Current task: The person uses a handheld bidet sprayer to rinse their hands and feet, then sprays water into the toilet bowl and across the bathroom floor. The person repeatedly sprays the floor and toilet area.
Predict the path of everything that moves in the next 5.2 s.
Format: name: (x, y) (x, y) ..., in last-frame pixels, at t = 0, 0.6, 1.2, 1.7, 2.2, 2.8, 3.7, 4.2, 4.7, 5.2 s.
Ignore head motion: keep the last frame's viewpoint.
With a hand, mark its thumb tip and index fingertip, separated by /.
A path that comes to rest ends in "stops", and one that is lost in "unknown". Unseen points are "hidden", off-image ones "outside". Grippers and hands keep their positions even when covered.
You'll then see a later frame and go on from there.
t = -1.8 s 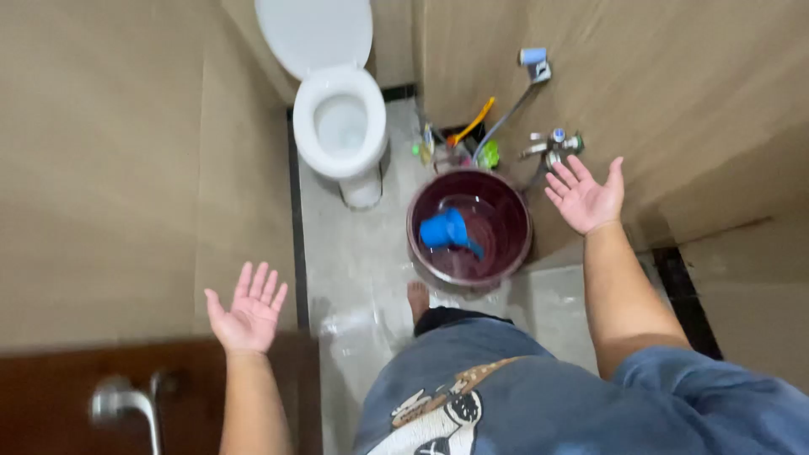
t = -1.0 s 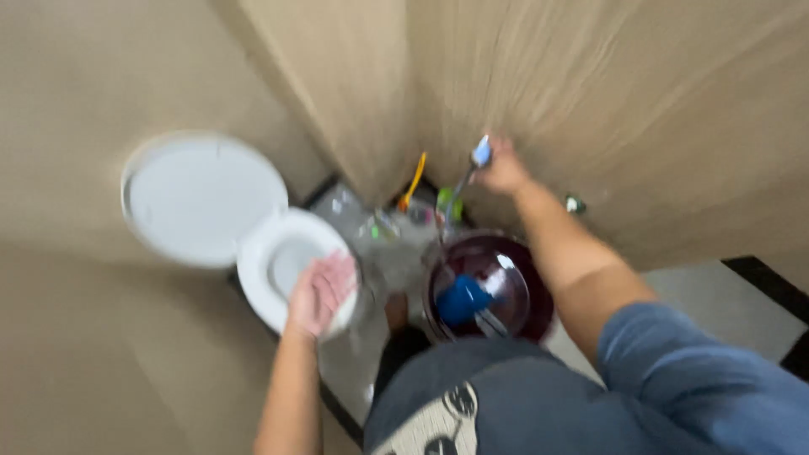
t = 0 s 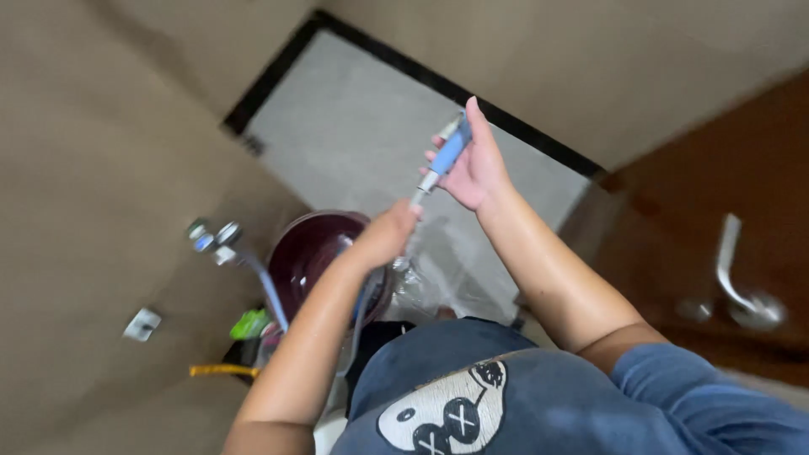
blue handheld bidet sprayer: (447, 150) (564, 266) (610, 308) (603, 292) (603, 293) (610, 267) (547, 223) (501, 206) (508, 203) (497, 202)
left hand: (419, 214)/(418, 217) (547, 224)/(544, 232) (554, 247)/(544, 254) (518, 231)/(515, 237) (517, 229)/(515, 234) (533, 210)/(531, 214) (456, 166)/(452, 171) (383, 157)/(384, 163) (388, 173)/(387, 179) (390, 177)/(385, 184)
right hand: (469, 99)/(443, 127) (539, 248)/(542, 263) (591, 286)/(593, 298) (581, 273)/(587, 282) (584, 274)/(587, 283) (583, 250)/(588, 259) (519, 216)/(529, 221) (477, 202)/(486, 203) (485, 193)/(495, 198) (472, 200)/(481, 202)

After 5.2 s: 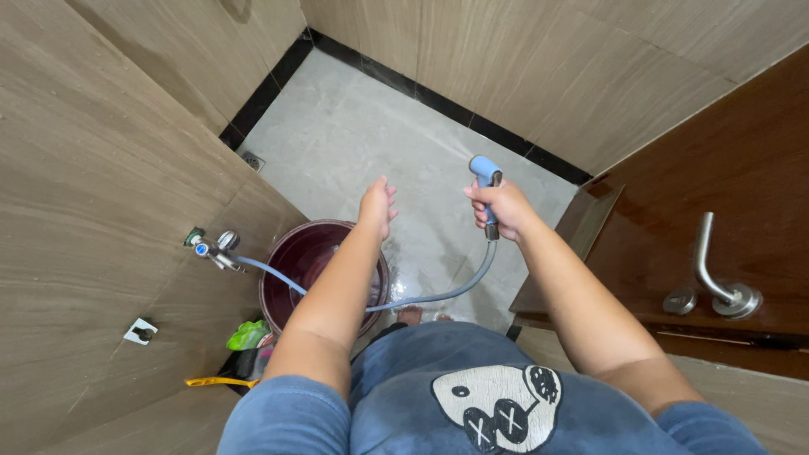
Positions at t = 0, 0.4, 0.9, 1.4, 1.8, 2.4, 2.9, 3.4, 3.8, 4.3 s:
blue handheld bidet sprayer: (488, 188) (483, 196) (485, 205) (485, 220) (557, 261) (579, 257) (542, 238) (519, 232) (507, 237) (500, 258)
left hand: (385, 175)/(380, 184) (389, 175)/(386, 182) (391, 178)/(390, 185) (394, 177)/(393, 184) (433, 188)/(430, 193) (451, 193)/(447, 196) (429, 191)/(426, 196) (426, 195)/(424, 201) (429, 200)/(426, 206) (430, 205)/(430, 210)
right hand: (465, 192)/(474, 194) (460, 203)/(469, 203) (462, 210)/(471, 211) (463, 224)/(474, 227) (544, 245)/(542, 257) (562, 242)/(567, 251) (523, 229)/(533, 239) (499, 229)/(509, 235) (485, 240)/(495, 243) (483, 262)/(494, 264)

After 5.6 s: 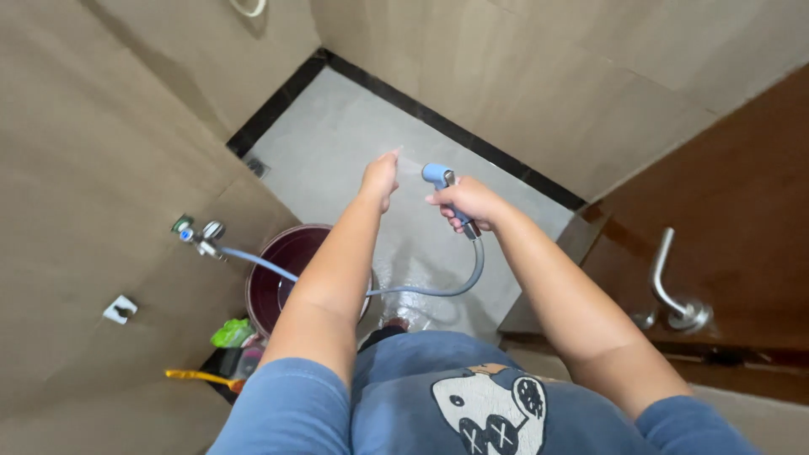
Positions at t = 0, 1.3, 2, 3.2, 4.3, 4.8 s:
blue handheld bidet sprayer: (447, 192) (385, 18) (368, 77) (124, 353) (145, 329) (133, 333)
left hand: (397, 152)/(398, 153) (364, 75)/(371, 77) (374, 126)/(392, 122) (99, 394)/(62, 381) (179, 332)/(186, 327) (230, 298)/(238, 293)
right hand: (429, 200)/(442, 206) (370, 48)/(380, 50) (340, 80)/(353, 86) (152, 356)/(107, 343) (135, 350)/(146, 319) (259, 219)/(247, 197)

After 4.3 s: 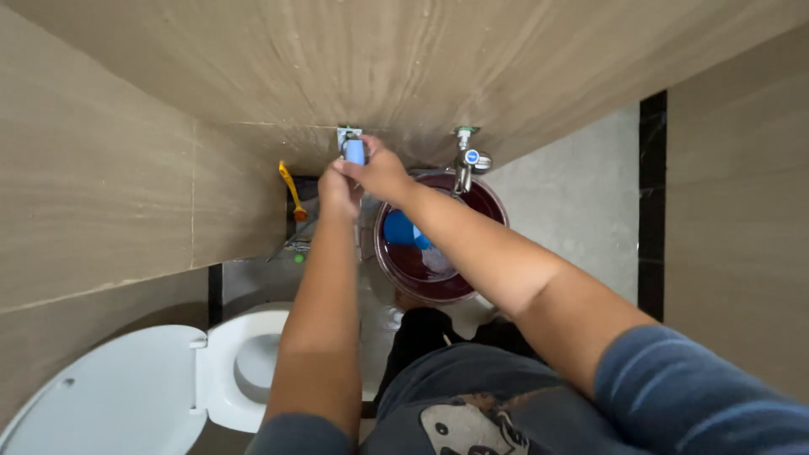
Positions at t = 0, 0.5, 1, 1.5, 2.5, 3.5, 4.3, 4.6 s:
left hand: (347, 158)/(351, 157) (419, 195)/(419, 189) (475, 224)/(474, 223) (629, 149)/(632, 162) outside outside outside outside
right hand: (336, 164)/(357, 139) (508, 164)/(524, 136) (583, 304)/(580, 301) outside/(801, 304) outside outside outside outside

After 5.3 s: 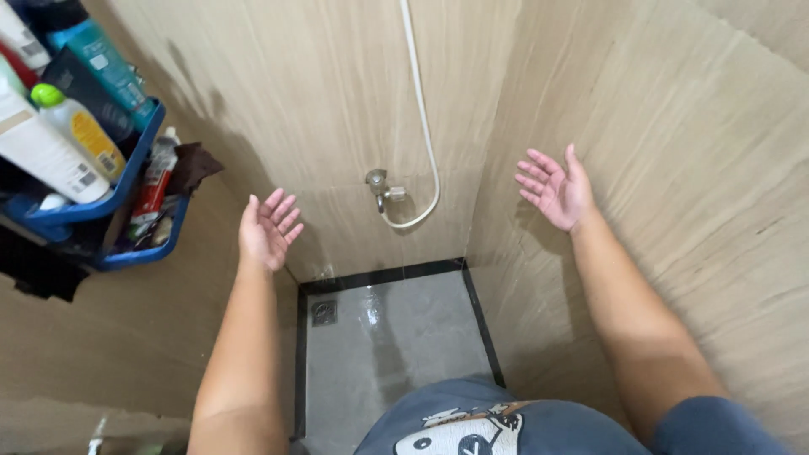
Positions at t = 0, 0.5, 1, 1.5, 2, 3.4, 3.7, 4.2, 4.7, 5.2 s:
left hand: (251, 197)/(282, 191) (246, 205)/(275, 198) (170, 295)/(201, 279) outside/(134, 419) outside outside outside outside outside outside
right hand: (576, 146)/(529, 150) (563, 153)/(519, 157) (460, 156)/(421, 168) (334, 142)/(305, 172) (225, 290)/(219, 341) outside outside outside outside outside

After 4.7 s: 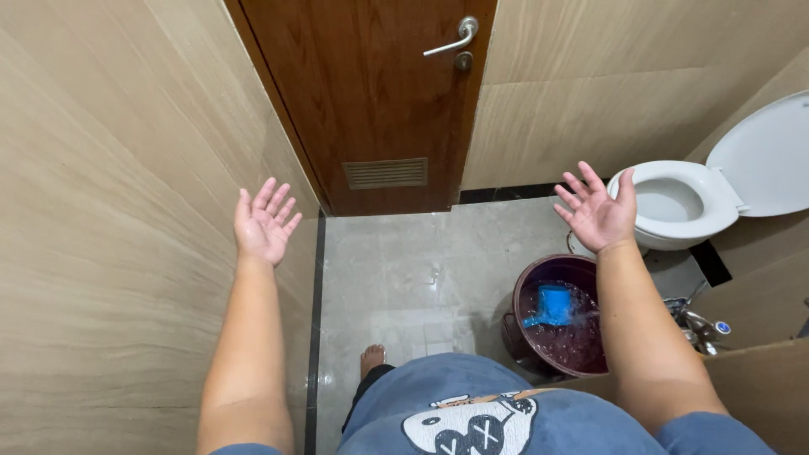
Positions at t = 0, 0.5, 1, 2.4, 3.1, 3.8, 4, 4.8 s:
left hand: (241, 190)/(272, 178) (233, 196)/(266, 182) (255, 165)/(287, 157) (476, 20)/(499, 33) (576, 6)/(594, 27) (559, 6)/(573, 25) (559, 5)/(575, 24) (649, 113)/(656, 148)
right hand: (635, 169)/(581, 163) (643, 183)/(588, 171) (678, 198)/(622, 179) (777, 242)/(748, 214) (772, 259)/(761, 243) (686, 247)/(692, 238) (691, 250)/(696, 239) (400, 395)/(454, 410)

